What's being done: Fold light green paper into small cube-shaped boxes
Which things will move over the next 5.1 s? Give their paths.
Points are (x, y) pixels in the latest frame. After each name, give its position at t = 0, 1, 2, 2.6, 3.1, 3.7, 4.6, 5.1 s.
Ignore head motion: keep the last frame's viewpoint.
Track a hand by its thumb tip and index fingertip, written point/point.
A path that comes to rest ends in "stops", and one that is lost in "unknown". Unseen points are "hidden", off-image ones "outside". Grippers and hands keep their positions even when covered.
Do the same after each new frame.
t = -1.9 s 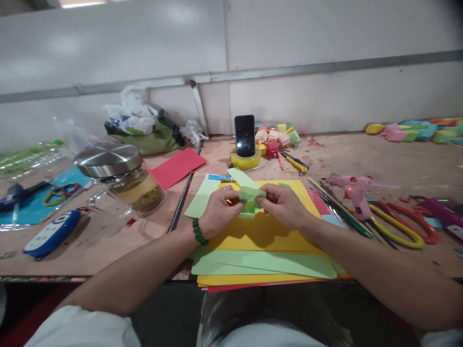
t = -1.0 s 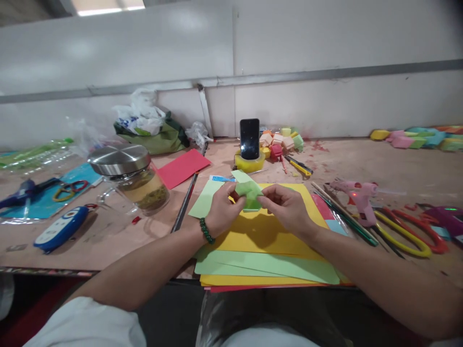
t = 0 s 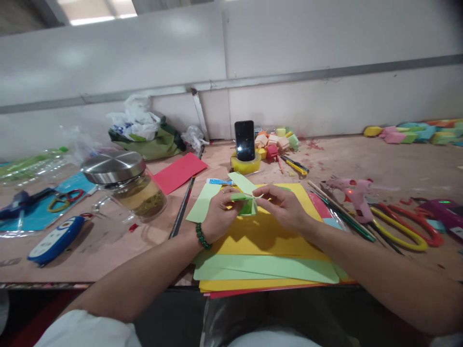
light green paper box: (246, 204) (248, 209) (251, 214) (257, 212) (257, 214) (248, 206) (251, 212) (252, 217)
left hand: (245, 200)/(248, 204) (250, 204)/(256, 200) (249, 215)/(250, 219) (247, 209)/(253, 197) (247, 214)/(252, 202) (249, 201)/(250, 203) (254, 209)/(251, 216) (248, 212)/(253, 215)
right hand: (256, 199)/(253, 196) (256, 202)/(257, 206) (257, 206)/(259, 212) (260, 211)/(259, 213) (258, 212)/(260, 214) (265, 188)/(260, 189) (257, 208)/(258, 212) (254, 205)/(257, 213)

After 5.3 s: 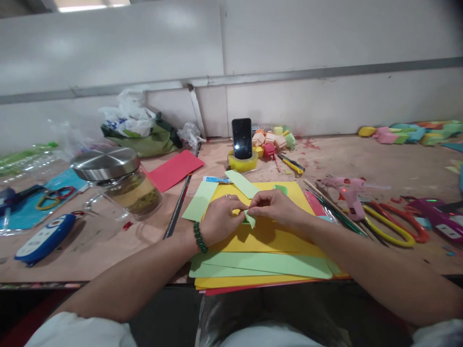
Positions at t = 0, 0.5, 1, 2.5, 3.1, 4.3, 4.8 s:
light green paper box: (249, 219) (250, 224) (244, 214) (253, 218) (252, 212) (253, 211) (256, 202)
left hand: (242, 212)/(251, 212) (246, 217)/(249, 205) (240, 187)/(250, 189) (255, 224)/(257, 197) (259, 229)/(254, 193) (255, 219)/(260, 193) (260, 191)/(270, 186)
right hand: (247, 212)/(252, 212) (248, 221)/(252, 222) (249, 209)/(251, 211) (258, 209)/(252, 212) (262, 209)/(254, 210) (260, 208)/(245, 206) (262, 194)/(238, 190)

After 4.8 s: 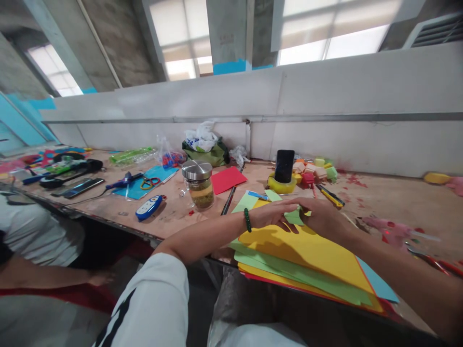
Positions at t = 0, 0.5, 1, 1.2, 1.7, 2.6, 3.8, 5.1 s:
light green paper box: (295, 216) (288, 212) (287, 215) (290, 218) (290, 214) (281, 196) (319, 201) (371, 245)
light green paper strip: (274, 197) (274, 197) (274, 197) (274, 197) (274, 197) (274, 197) (278, 203) (286, 245)
left hand: (302, 207)/(309, 207) (294, 203)/(299, 208) (290, 203)/(300, 210) (293, 205)/(298, 213) (292, 203)/(301, 207) (285, 199)/(286, 191) (285, 220)/(282, 221) (281, 255)/(278, 256)
right hand: (301, 212)/(281, 204) (294, 207)/(282, 204) (294, 211)/(287, 214) (297, 210)/(298, 222) (298, 209)/(289, 210) (304, 184)/(299, 182) (328, 201)/(326, 204) (297, 258)/(298, 266)

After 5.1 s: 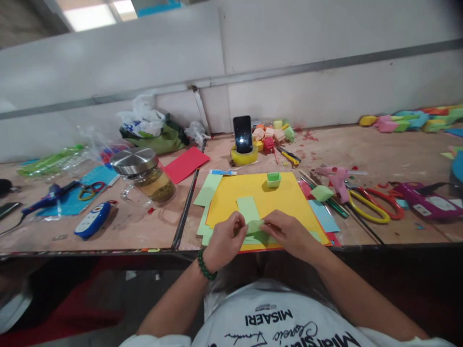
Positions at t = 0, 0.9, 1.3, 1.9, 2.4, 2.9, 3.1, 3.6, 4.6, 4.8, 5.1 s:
green-handled craft knife: (333, 203) (333, 203) (333, 203) (333, 203) (333, 203) (333, 203) (333, 203) (333, 203) (360, 198) (347, 225) (298, 225)
left hand: (246, 227)/(243, 230) (248, 231)/(249, 231) (252, 237)/(247, 225) (250, 239)/(251, 223) (253, 243)/(253, 224) (252, 250)/(253, 230) (255, 258)/(254, 231) (251, 254)/(252, 232) (256, 244)/(256, 232) (250, 233)/(252, 225) (254, 230)/(257, 213)
right hand: (261, 225)/(263, 231) (255, 218)/(261, 221) (254, 216)/(262, 222) (259, 214)/(265, 221) (259, 214)/(265, 222) (261, 224)/(251, 226) (262, 235)/(251, 237) (272, 234)/(261, 234) (378, 222)/(383, 226) (367, 246)/(365, 241) (322, 241)/(316, 242)

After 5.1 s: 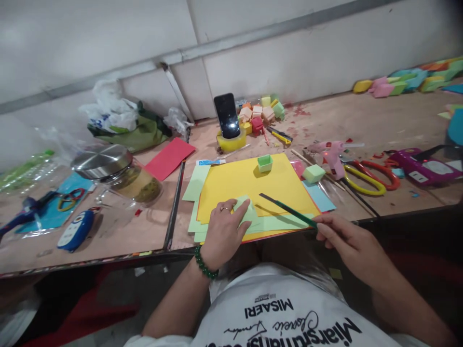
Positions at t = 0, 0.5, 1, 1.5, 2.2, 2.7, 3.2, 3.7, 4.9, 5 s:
light green paper box: (265, 163) (265, 163) (265, 163) (265, 163) (265, 163) (265, 163) (258, 158) (242, 161) stops
light green paper strip: (245, 210) (244, 216) (248, 221) (248, 220) (246, 219) (246, 221) (242, 219) (239, 223) (249, 218) (248, 219)
green-handled craft knife: (291, 210) (279, 221) (281, 230) (279, 232) (271, 241) (272, 268) (301, 183) (293, 178) stops
left hand: (246, 220)/(248, 202) (245, 222)/(243, 204) (244, 226)/(245, 208) (242, 228)/(244, 213) (239, 226)/(244, 214) (239, 226)/(244, 214) (234, 232)/(244, 214) (234, 262)/(240, 238) (241, 226)/(245, 227) (240, 227)/(244, 228)
right hand: (316, 223)/(311, 224) (303, 230)/(298, 233) (304, 233)/(300, 234) (299, 238)/(292, 235) (290, 245)/(283, 245) (294, 265)/(289, 266) (305, 203)/(309, 189) (259, 236)/(252, 241) (264, 221)/(256, 224) (265, 221)/(257, 224)

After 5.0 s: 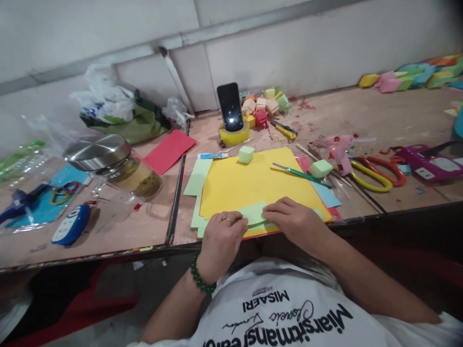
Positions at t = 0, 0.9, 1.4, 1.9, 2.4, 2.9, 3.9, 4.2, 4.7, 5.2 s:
left hand: (246, 222)/(249, 223) (238, 210)/(235, 216) (236, 209)/(233, 215) (237, 210)/(233, 215) (246, 222)/(252, 210) (237, 233)/(248, 218) (243, 217)/(250, 202) (241, 216)/(249, 210) (235, 219)/(251, 206) (244, 220)/(246, 223)
right hand: (271, 216)/(262, 219) (259, 198)/(273, 209) (261, 201)/(273, 208) (262, 201)/(271, 207) (261, 200)/(265, 202) (270, 209)/(270, 215) (268, 206)/(261, 210) (263, 211)/(260, 199) (270, 212)/(265, 215) (266, 218)/(263, 222)

